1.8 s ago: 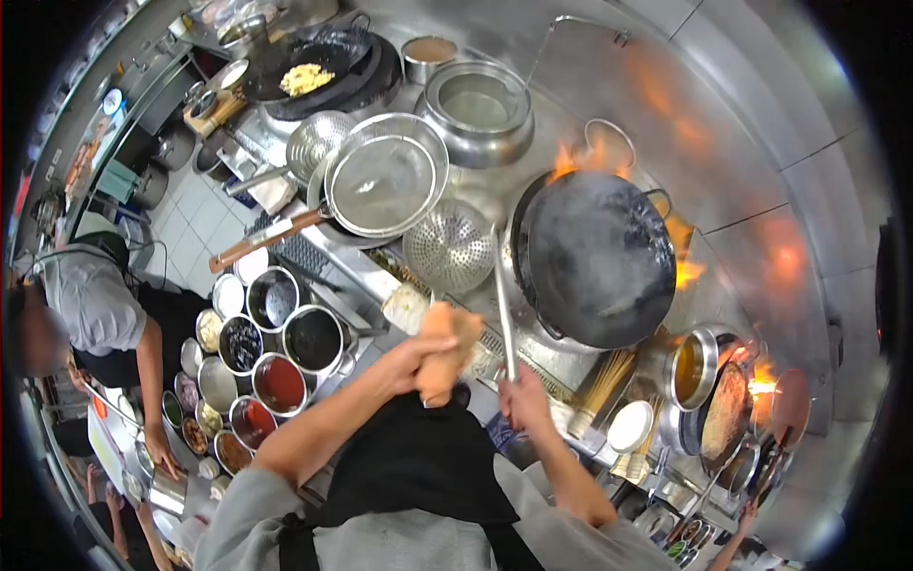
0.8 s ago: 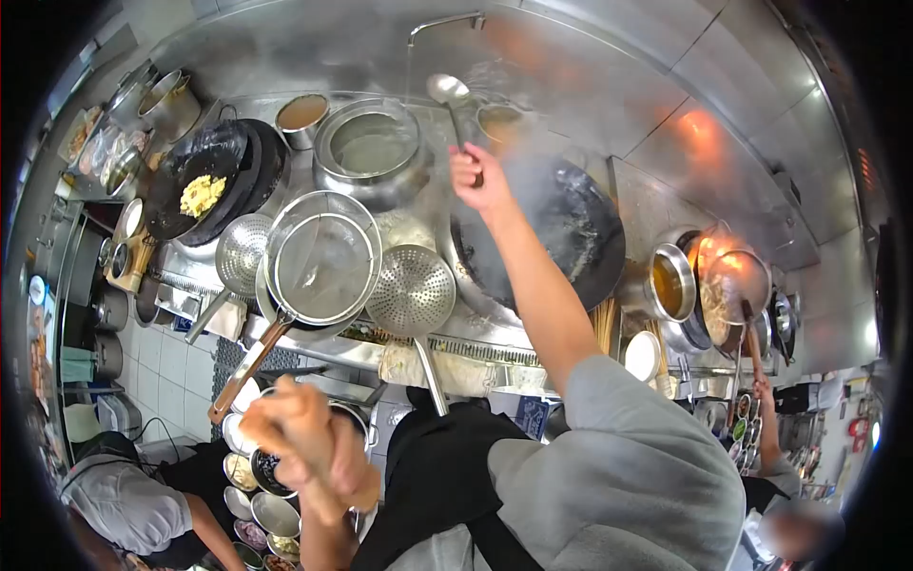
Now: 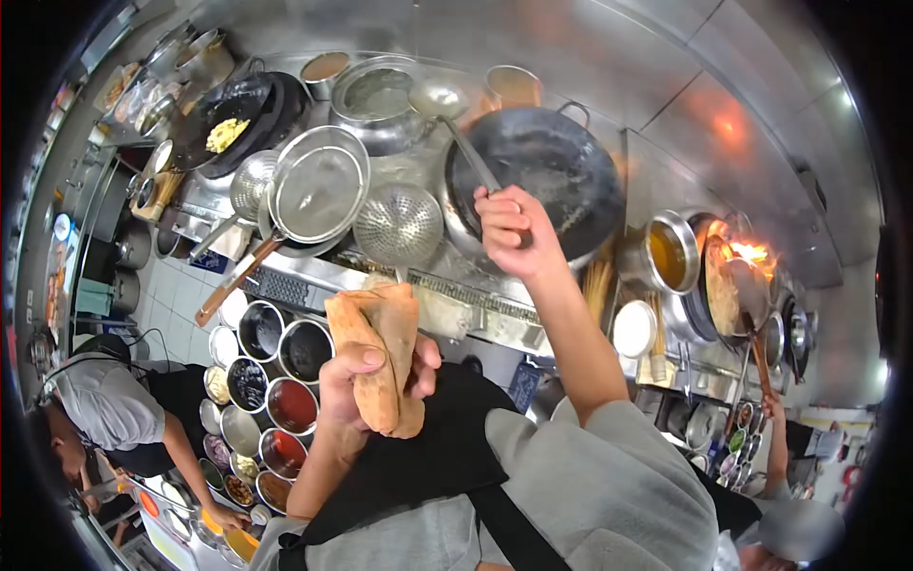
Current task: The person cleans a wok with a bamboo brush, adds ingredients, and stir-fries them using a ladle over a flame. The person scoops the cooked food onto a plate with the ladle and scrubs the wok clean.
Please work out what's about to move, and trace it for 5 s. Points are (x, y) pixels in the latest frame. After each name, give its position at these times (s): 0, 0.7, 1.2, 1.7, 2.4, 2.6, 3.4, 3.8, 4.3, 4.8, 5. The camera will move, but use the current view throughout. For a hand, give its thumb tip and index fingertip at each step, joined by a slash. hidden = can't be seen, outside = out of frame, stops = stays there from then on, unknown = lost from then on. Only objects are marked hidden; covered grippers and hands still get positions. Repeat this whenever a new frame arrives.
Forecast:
orange cloth: (378, 354) (522, 478) (483, 331) (506, 259) (501, 259) (502, 259) (504, 257) (500, 257) (482, 286) (463, 315) (490, 278)
long steel ladle with wooden grip: (469, 154) (462, 286) (437, 305) stops
bamboo wok brush: (596, 290) (596, 290) (596, 290) (610, 252) (525, 183) (523, 165) (577, 180) (538, 228) (529, 221) (513, 210) (575, 199)
left hand: (372, 355)/(415, 315) (545, 484)/(534, 438) (481, 297)/(491, 308) (513, 249)/(504, 249) (505, 251)/(486, 247) (508, 249)/(488, 247) (513, 247)/(507, 246) (508, 252)/(505, 246) (476, 256)/(498, 275) (467, 294)/(479, 299) (479, 247)/(490, 259)
right hand: (499, 197)/(496, 192) (511, 391)/(512, 382) (567, 341)/(581, 329) (616, 307)/(626, 287) (534, 190)/(540, 191) (539, 181)/(541, 183) (589, 190)/(592, 191) (560, 252)/(559, 241) (546, 238)/(549, 238) (539, 239)/(536, 228) (583, 221)/(584, 213)

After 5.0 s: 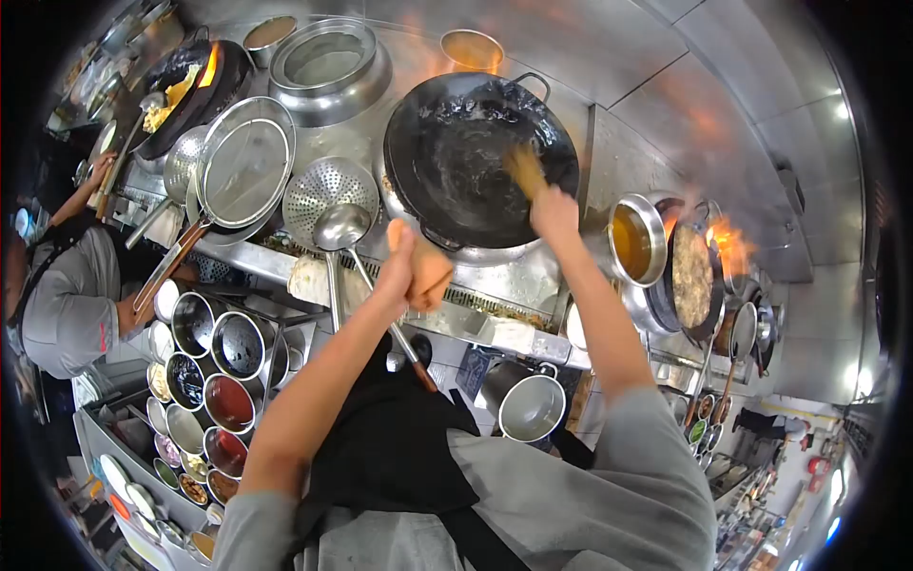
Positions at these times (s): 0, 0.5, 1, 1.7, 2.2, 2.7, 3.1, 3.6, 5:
orange cloth: (422, 267) (436, 240) (439, 242) (438, 243) (437, 244) (437, 246) (439, 245) (437, 244) (438, 289)
black two-handled wok: (481, 160) (477, 156) (478, 157) (481, 160) (492, 160) (489, 160) (487, 161) (487, 161) (528, 235)
bamboo wok brush: (529, 176) (535, 186) (517, 191) (540, 157) (526, 207) (502, 191) (459, 166) (476, 157) (576, 302)
left hand: (409, 232)/(424, 245) (439, 229)/(436, 229) (443, 232)/(433, 232) (444, 232)/(439, 227) (445, 234)/(445, 235) (444, 234)/(442, 235) (445, 234)/(444, 234) (444, 237)/(440, 235) (453, 287)/(418, 263)
right hand: (536, 202)/(537, 193) (547, 216)/(549, 204) (532, 226)/(537, 217) (533, 178)/(543, 170) (545, 243)/(548, 238) (516, 229)/(516, 213) (475, 194)/(477, 193) (480, 184)/(483, 189) (590, 346)/(601, 314)

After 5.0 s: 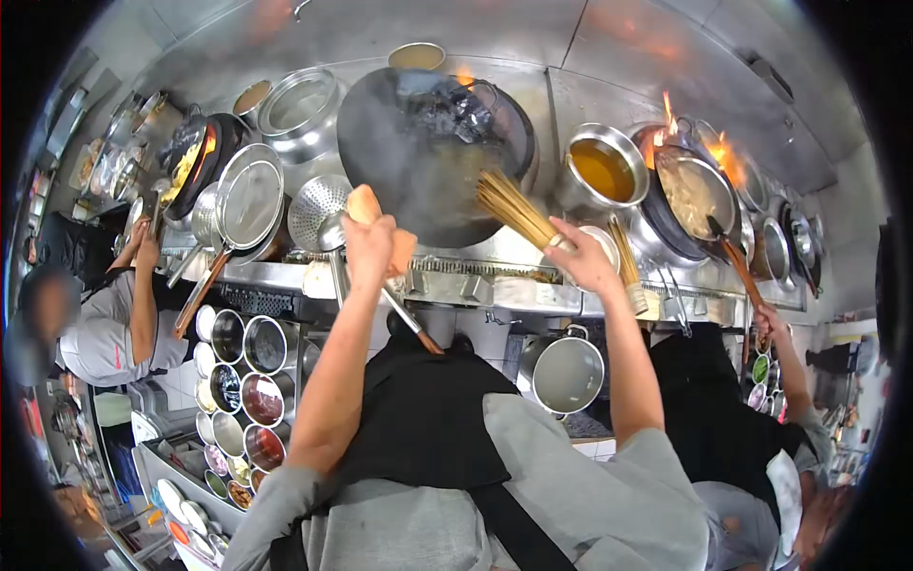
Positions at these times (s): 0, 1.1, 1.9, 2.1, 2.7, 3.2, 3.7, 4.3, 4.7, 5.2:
orange cloth: (379, 228) (353, 209) (327, 335) (276, 457) (313, 568) outside outside (266, 532) (291, 384) (330, 214)
long steel ladle with wooden grip: (385, 291) (385, 291) (385, 291) (385, 291) (385, 291) (385, 291) (397, 286) (387, 281) (622, 228) (630, 201)
black two-handled wok: (428, 157) (424, 151) (443, 143) stops
bamboo wok brush: (524, 217) (534, 227) hidden hidden hidden hidden (528, 247) stops
small steel bowl: hidden hidden outside outside outside outside outside (245, 494) (305, 331) (369, 172)
fried meat pieces with greens: hidden hidden outside outside outside outside outside (248, 488) (305, 328) (362, 184)
left hand: (386, 220)/(362, 213) (357, 201)/(336, 197) (320, 333)/(332, 328) (256, 475)/(261, 445) (295, 570)/(296, 559) outside outside (253, 527)/(244, 514) (286, 370)/(280, 344) (340, 195)/(347, 185)
right hand: (550, 253)/(556, 222) (526, 256)/(546, 238) (347, 349)/(335, 330) (278, 448)/(260, 435) (276, 557)/(270, 552) (366, 395)/(372, 392) (459, 328)/(461, 333) (402, 363)/(402, 356) (595, 280)/(595, 280) (608, 277)/(608, 269)

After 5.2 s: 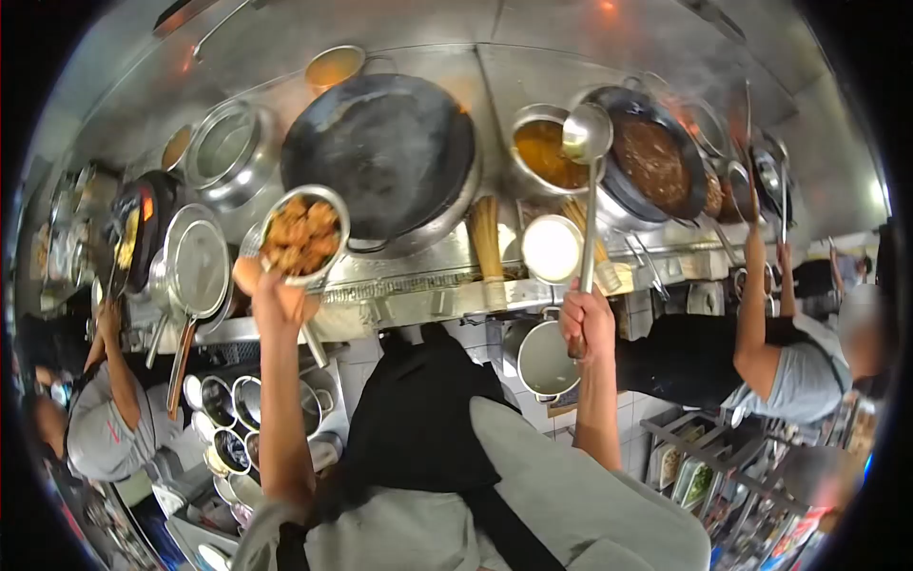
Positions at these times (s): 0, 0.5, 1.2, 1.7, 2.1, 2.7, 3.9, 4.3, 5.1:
orange cloth: (275, 290) (296, 165) (261, 236) (327, 558) outside (362, 566) (363, 248) (345, 273) (343, 303)
long steel ladle with wooden grip: (591, 221) (417, 207) (400, 174) (256, 446) (306, 523) (292, 516) (411, 219) (386, 272) (426, 212)
black two-handled wok: (377, 157) (377, 157) (377, 157) (377, 157) (377, 157) (377, 157) (375, 156) (363, 182) (366, 185)
small steel bowl: (302, 236) (316, 155) (262, 197) (280, 557) outside outside hidden hidden hidden
fried meat pieces with greens: (301, 236) (340, 149) (382, 174) (382, 174) (382, 174) (382, 174) (360, 178) (344, 190) (346, 146)
left hand: (280, 270)/(285, 250) (316, 161)/(297, 146) (263, 224)/(246, 225) (309, 555)/(307, 542) outside (347, 570)/(347, 559) (358, 225)/(369, 232) (349, 259)/(358, 260) (345, 293)/(352, 279)
right hand: (575, 294)/(574, 285) (457, 283)/(453, 277) (446, 252)/(432, 245) (322, 456)/(314, 458) (352, 518)/(346, 518) (358, 527)/(346, 533) (458, 308)/(462, 293) (478, 346)/(479, 323) (491, 330)/(487, 307)

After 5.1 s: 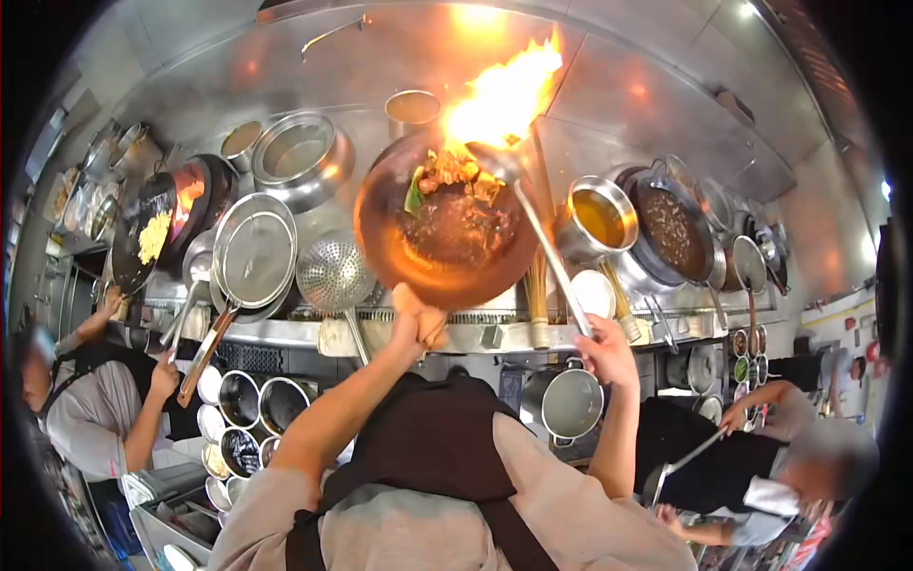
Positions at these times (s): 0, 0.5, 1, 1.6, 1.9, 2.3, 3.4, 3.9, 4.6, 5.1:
orange cloth: (421, 315) (425, 286) (455, 310) (429, 323) (442, 360) (425, 348) (310, 513) (372, 347) (431, 271) (421, 324)
long steel ladle with wooden grip: (541, 238) (476, 245) (489, 253) (489, 253) (489, 253) (489, 253) (470, 227) (486, 273) (505, 264) (507, 251)
black two-handled wok: (447, 218) (452, 196) (452, 196) (452, 196) (452, 196) (452, 196) (452, 196) (452, 196) (452, 197) (449, 219)
fried meat pieces with greens: (454, 177) (442, 208) (443, 208) (443, 208) (443, 208) (443, 208) (436, 205) (465, 207) (452, 199) (459, 170)
left hand: (428, 306)/(432, 296) (417, 263)/(436, 276) (411, 294)/(445, 287) (434, 294)/(440, 294) (449, 331)/(451, 329) (435, 320)/(439, 321) outside (371, 325)/(393, 314) (427, 249)/(430, 256) (426, 315)/(432, 317)
right hand: (575, 337)/(570, 321) (487, 306)/(495, 298) (473, 305)/(486, 296) (532, 376)/(540, 385) (519, 384)/(519, 362) (505, 332)/(488, 342) (480, 277)/(482, 278) (541, 350)/(543, 352) (515, 343)/(516, 337) (543, 323)/(548, 311)

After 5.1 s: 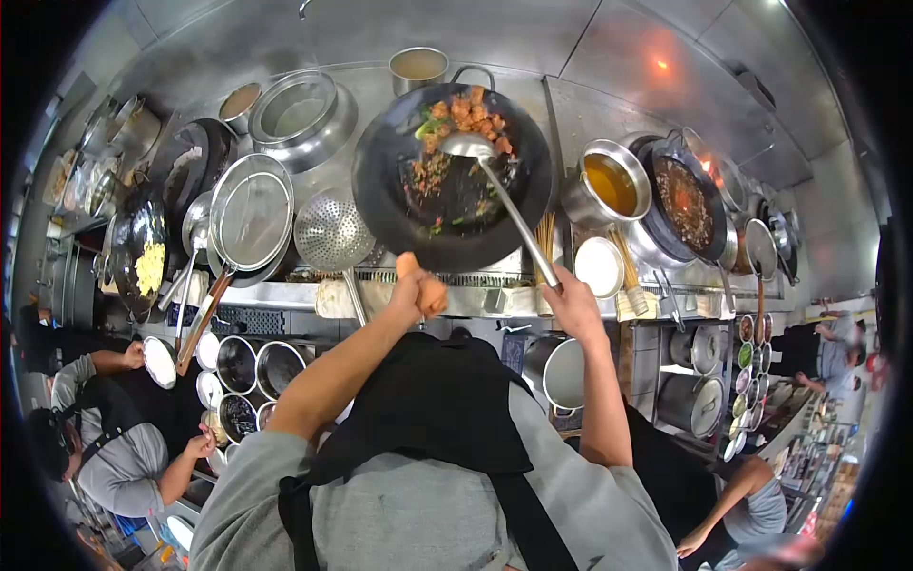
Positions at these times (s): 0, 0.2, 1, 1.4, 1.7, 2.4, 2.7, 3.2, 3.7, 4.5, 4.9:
orange cloth: (421, 285) (436, 283) (433, 233) (405, 286) (430, 243) (434, 285) (428, 282) (380, 352) (420, 549) outside outside
long steel ladle with wooden grip: (512, 211) (533, 233) (509, 193) (492, 171) (486, 214) (534, 226) (547, 215) (467, 255) (337, 413) outside outside
black two-handled wok: (452, 177) (447, 195) (453, 153) (455, 154) (453, 155) (445, 176) (444, 179) (410, 237) (304, 492) outside outside
fried meat pieces with greens: (464, 126) (443, 153) (445, 147) (439, 152) (455, 177) (444, 141) (435, 150) (397, 203) (263, 415) outside outside
left hand: (426, 276)/(432, 279) (435, 265)/(444, 269) (439, 218)/(448, 226) (406, 260)/(421, 271) (420, 208)/(443, 228) (439, 267)/(448, 273) (430, 266)/(428, 260) (384, 339)/(394, 340) (409, 542)/(412, 531) outside outside
right hand: (548, 290)/(554, 277) (600, 319)/(596, 308) (502, 241)/(502, 246) (496, 219)/(500, 221) (534, 278)/(536, 264) (541, 314)/(540, 305) (545, 270)/(544, 274) (527, 325)/(510, 317) (496, 403)/(476, 404) outside outside

